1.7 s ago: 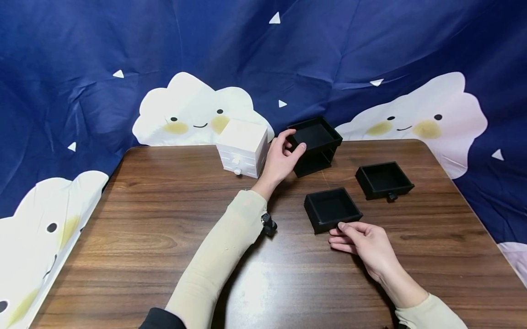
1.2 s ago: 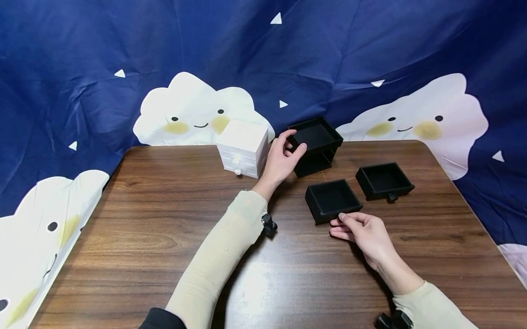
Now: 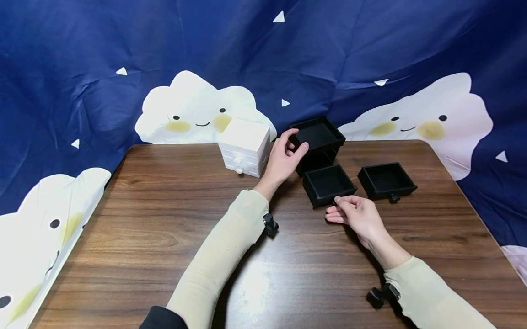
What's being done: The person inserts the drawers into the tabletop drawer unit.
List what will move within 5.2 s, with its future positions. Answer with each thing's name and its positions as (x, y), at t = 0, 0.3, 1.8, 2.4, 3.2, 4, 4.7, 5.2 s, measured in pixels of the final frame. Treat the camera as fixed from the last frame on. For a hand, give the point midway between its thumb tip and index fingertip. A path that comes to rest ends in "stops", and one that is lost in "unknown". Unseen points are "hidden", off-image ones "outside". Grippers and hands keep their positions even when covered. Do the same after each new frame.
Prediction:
small black drawer with knob: (329, 184) (328, 182) (324, 173) (324, 171) (322, 170) (320, 167) (317, 164) (316, 163)
right hand: (340, 200) (338, 198) (336, 189) (337, 186) (334, 183) (330, 175) (324, 169) (323, 168)

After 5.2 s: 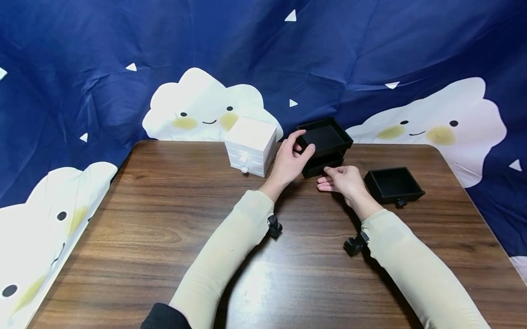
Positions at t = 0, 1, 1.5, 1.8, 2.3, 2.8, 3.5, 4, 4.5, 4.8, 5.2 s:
right hand: (329, 170) (344, 179) (356, 185) (370, 189) (392, 194) (410, 201) (408, 205) (402, 201) (406, 197) stops

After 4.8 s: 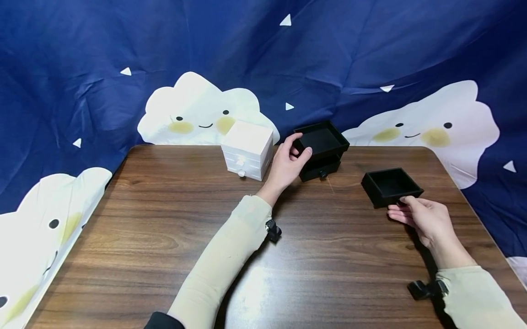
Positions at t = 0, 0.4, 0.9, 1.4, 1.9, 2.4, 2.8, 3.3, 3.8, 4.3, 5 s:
small black drawer with knob: (392, 186) (393, 184) (383, 183) (370, 180) (357, 177) (345, 173) (337, 173) (338, 172) (336, 170) stops
right hand: (404, 198) (404, 199) (395, 198) (382, 196) (368, 193) (354, 190) (347, 188) (348, 186) stops

